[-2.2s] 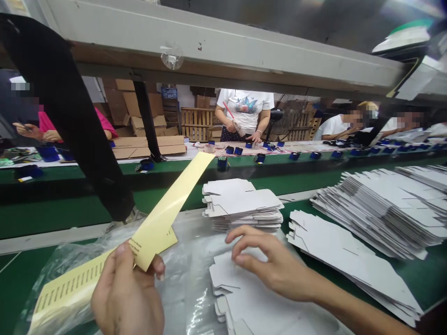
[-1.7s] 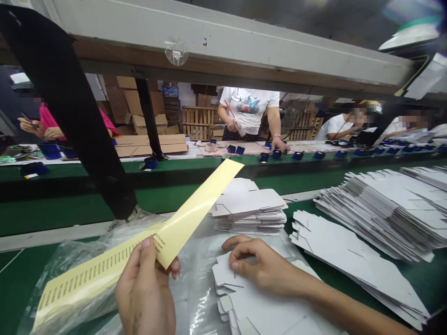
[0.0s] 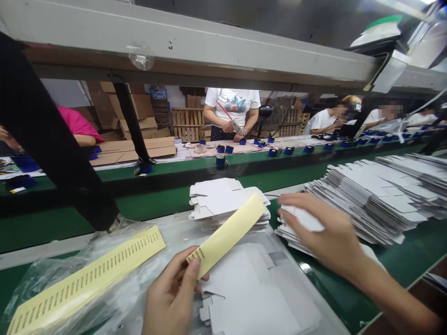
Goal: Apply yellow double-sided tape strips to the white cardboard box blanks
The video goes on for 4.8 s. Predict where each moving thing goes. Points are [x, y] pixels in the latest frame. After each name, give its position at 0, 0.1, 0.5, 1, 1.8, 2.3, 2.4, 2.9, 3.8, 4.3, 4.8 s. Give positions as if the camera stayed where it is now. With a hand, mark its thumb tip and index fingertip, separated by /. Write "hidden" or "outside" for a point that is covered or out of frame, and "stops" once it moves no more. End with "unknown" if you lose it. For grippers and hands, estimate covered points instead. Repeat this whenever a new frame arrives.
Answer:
yellow sticker strip, nearly empty: hidden hidden [260, 250] [193, 224] [209, 235] [211, 233] [210, 234] [203, 231] [250, 240] [182, 217] [193, 222]
white cardboard box blank: [248, 293] [248, 293] [248, 293] [248, 293] [248, 293] [248, 293] [246, 306] [262, 282] [330, 242] stops
right hand: [282, 213]/[276, 207] [247, 244]/[236, 238] [220, 280]/[207, 276] [217, 271]/[216, 283] [213, 273]/[209, 285] [217, 269]/[205, 248] [221, 288]/[215, 251] [257, 250]/[261, 235] [213, 266]/[200, 274] [218, 260]/[219, 269] [215, 262]/[214, 270]

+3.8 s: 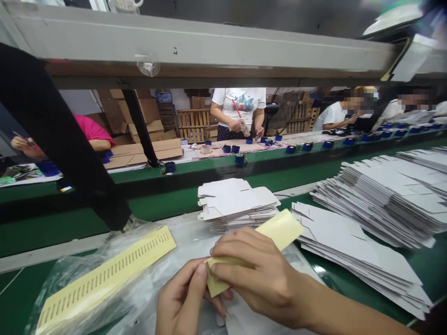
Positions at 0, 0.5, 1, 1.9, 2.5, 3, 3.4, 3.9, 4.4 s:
yellow sticker strip, nearly empty: [261, 240] [192, 217] [203, 222] [207, 224] [210, 229] [241, 247] [257, 235] [197, 220] [213, 228]
white cardboard box blank: [258, 326] [258, 326] [258, 326] [258, 326] [340, 251] [350, 240] stops
left hand: [209, 262]/[219, 268] [151, 243]/[155, 246] [164, 245]/[166, 246] [163, 247]/[169, 251] [168, 252]/[171, 253] [209, 261]/[212, 258] [207, 264]/[222, 263] [161, 247]/[171, 248] [173, 248]/[182, 247]
right hand: [224, 266]/[211, 274] [228, 260]/[230, 269] [226, 262]/[224, 270] [227, 266]/[224, 241] [307, 209]/[307, 210] [268, 236]/[259, 227] [219, 267]/[209, 269] [236, 250]/[236, 260] [234, 259]/[238, 269]

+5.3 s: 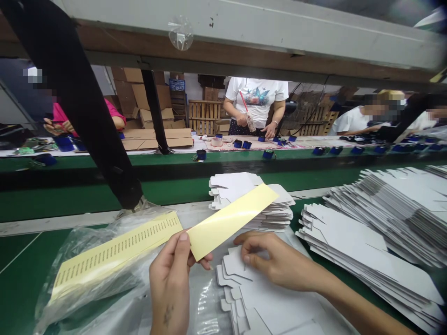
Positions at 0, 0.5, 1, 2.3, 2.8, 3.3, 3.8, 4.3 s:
yellow sticker strip, nearly empty: [232, 220] [233, 221] [232, 220] hidden hidden [207, 213] [276, 196] [273, 211]
white cardboard box blank: [281, 299] [281, 299] [280, 293] [370, 251] [361, 237] [356, 232] stops
right hand: [246, 256]/[247, 267] [244, 257]/[240, 269] [239, 249]/[230, 238] [325, 248]/[319, 206] [324, 237]/[315, 213] [314, 234]/[312, 205] [239, 218]/[232, 223] [229, 229]/[228, 236]

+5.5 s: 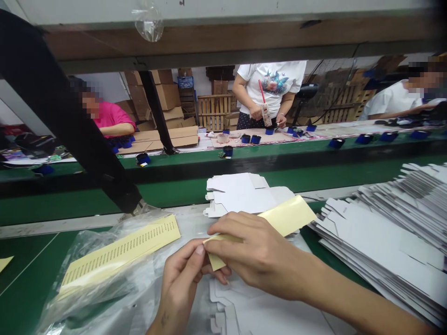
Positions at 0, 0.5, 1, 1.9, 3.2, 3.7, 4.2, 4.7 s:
yellow sticker strip, nearly empty: [267, 225] [268, 224] [267, 224] [265, 224] [198, 203] [215, 213] [223, 212] [218, 212]
left hand: [205, 245]/[220, 252] [203, 241]/[220, 259] [202, 240]/[221, 257] [204, 239]/[220, 261] [158, 227]/[166, 236] [168, 233]/[180, 246] [172, 233]/[183, 246] [176, 235]/[183, 243]
right hand: [221, 247]/[208, 252] [217, 248]/[207, 248] [218, 250]/[204, 247] [215, 252]/[203, 246] [247, 261]/[251, 272] [242, 267]/[245, 276] [243, 274]/[243, 283] [242, 271]/[241, 279]

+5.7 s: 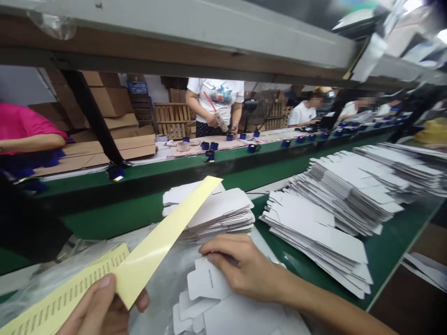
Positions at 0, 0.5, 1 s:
white cardboard box blank: [244, 308] [315, 223] [312, 248]
right hand: [211, 255]/[196, 257] [287, 181]/[283, 182] [224, 251]/[209, 248]

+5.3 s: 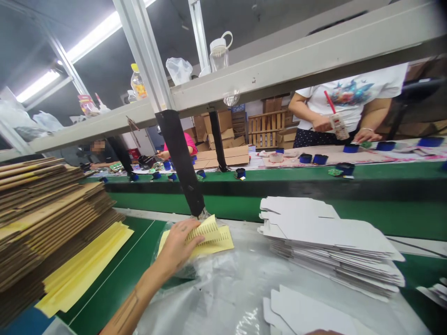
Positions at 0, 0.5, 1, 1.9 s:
yellow sticker strip, full of labels: [198, 234] [285, 257] [257, 264] [230, 265]
left hand: [203, 233]/[201, 225] [283, 270]/[291, 254] [269, 271]/[276, 248] [279, 280]/[288, 276]

